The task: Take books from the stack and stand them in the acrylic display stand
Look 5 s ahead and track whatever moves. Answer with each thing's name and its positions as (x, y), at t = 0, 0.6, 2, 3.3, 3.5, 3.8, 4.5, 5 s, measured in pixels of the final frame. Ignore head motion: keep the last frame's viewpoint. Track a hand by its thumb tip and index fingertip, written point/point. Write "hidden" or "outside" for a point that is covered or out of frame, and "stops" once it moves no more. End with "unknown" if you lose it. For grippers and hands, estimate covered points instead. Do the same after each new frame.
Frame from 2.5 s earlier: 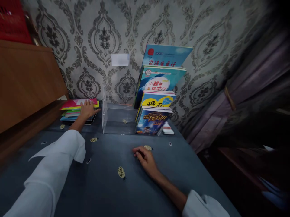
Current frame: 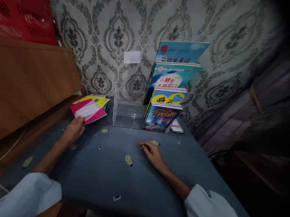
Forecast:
pink children's book: (88, 112) (88, 139) (125, 164) (126, 161) (128, 159) stops
left hand: (83, 126)/(86, 119) (76, 157)/(81, 148) (102, 135)/(101, 128) (122, 148)/(121, 137) (125, 147)/(124, 137) (126, 145)/(129, 137) (128, 146)/(128, 136) (136, 160)/(142, 151)
right hand: (143, 146)/(138, 146) (142, 146)/(138, 147) (138, 151)/(135, 144) (139, 149)/(135, 141) (138, 146)/(135, 139) (128, 146)/(125, 136) (138, 143)/(136, 135) (139, 142)/(135, 134)

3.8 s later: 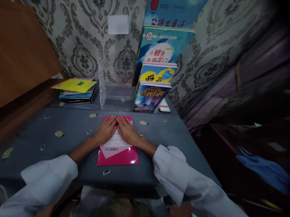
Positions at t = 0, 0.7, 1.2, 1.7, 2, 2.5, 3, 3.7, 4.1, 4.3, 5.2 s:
pink children's book: (118, 140) (118, 140) (117, 139) (118, 138) (119, 139) (120, 134) stops
left hand: (116, 127)/(119, 120) (117, 128)/(117, 119) (125, 139)/(131, 131) (129, 162)/(138, 153) (129, 170)/(139, 156) (129, 159)/(139, 150) (130, 159)/(139, 149) (130, 160)/(136, 146) (130, 160)/(136, 145) (131, 161)/(136, 145) (109, 121)/(111, 115)
right hand: (117, 128)/(115, 119) (127, 125)/(126, 117) (129, 124)/(125, 117) (129, 123)/(125, 117) (129, 124)/(125, 118) (131, 123)/(127, 117) (128, 125)/(126, 119) (132, 131)/(127, 126) (133, 131)/(126, 127) (133, 132)/(126, 127) (113, 129)/(112, 121)

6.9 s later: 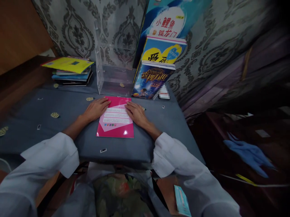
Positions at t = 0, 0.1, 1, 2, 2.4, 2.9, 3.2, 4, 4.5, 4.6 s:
pink children's book: (116, 116) (116, 117) (117, 117) (116, 117) (117, 117) (117, 117) (117, 117) (118, 124) (118, 128) (118, 129)
left hand: (108, 105)/(111, 102) (108, 105)/(111, 102) (114, 139)/(119, 121) (122, 115)/(124, 107) (124, 110)/(126, 103) (124, 110)/(126, 102) (124, 110)/(126, 103) (125, 117)/(128, 108) (121, 115)/(119, 106) (121, 115)/(118, 106)
right hand: (126, 110)/(123, 106) (126, 112)/(123, 108) (126, 136)/(123, 120) (126, 137)/(124, 120) (127, 116)/(125, 107) (127, 109)/(126, 101) (128, 117)/(127, 107) (132, 126)/(128, 120) (127, 117)/(126, 108) (127, 117)/(127, 108)

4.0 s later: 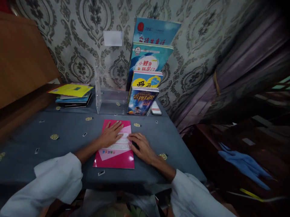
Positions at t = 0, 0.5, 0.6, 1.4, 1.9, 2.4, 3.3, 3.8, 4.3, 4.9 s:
pink children's book: (116, 142) (116, 146) (115, 147) (110, 143) (110, 140) (110, 137) (113, 134) stops
left hand: (122, 134)/(124, 126) (118, 133)/(116, 124) (118, 133)/(115, 124) (120, 133)/(124, 124) (125, 132)/(126, 122) (125, 131)/(127, 124) (111, 131)/(111, 123) (105, 131)/(105, 123) (105, 134)/(105, 124) (109, 166)/(111, 141)
right hand: (129, 144)/(124, 138) (124, 134)/(122, 126) (124, 134)/(123, 126) (127, 144)/(127, 137) (127, 145)/(127, 140) (127, 145)/(125, 142) (128, 148)/(126, 146) (114, 132)/(114, 123) (126, 130)/(126, 122) (126, 130)/(127, 122)

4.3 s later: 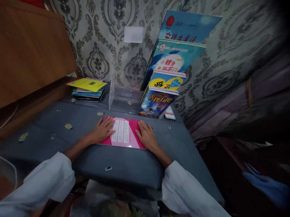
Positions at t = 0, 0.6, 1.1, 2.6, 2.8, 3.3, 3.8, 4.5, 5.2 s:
pink children's book: (122, 132) (123, 132) (122, 132) (126, 136) stops
left hand: (114, 131)/(115, 121) (116, 163)/(121, 138) (134, 167)/(139, 146) (132, 135)/(136, 129) (130, 131)/(133, 125) (123, 124)/(124, 118) (126, 130)/(128, 121) (127, 152)/(132, 141) (116, 127)/(115, 122)
right hand: (136, 130)/(137, 122) (136, 130)/(137, 122) (137, 131)/(136, 124) (124, 169)/(124, 158) (127, 151)/(124, 151) (131, 124)/(132, 117) (131, 124)/(131, 117) (133, 132)/(132, 125) (133, 139)/(132, 133)

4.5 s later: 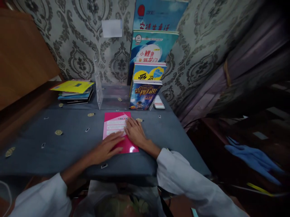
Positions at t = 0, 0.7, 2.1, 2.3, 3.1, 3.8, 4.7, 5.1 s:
pink children's book: (119, 131) (118, 131) (129, 133) (130, 133) (120, 137) (121, 137) (119, 135) (119, 135)
left hand: (121, 147)/(125, 136) (108, 126)/(106, 120) (128, 121)/(127, 121) (130, 123)/(129, 125) (108, 123)/(108, 118) (106, 125)/(109, 120) (110, 122)/(111, 116) (126, 127)/(130, 120)
right hand: (125, 127)/(124, 121) (126, 134)/(124, 128) (138, 118)/(127, 125) (137, 119)/(129, 126) (131, 135)/(134, 136) (111, 124)/(104, 117) (130, 117)/(126, 112) (131, 113)/(126, 110)

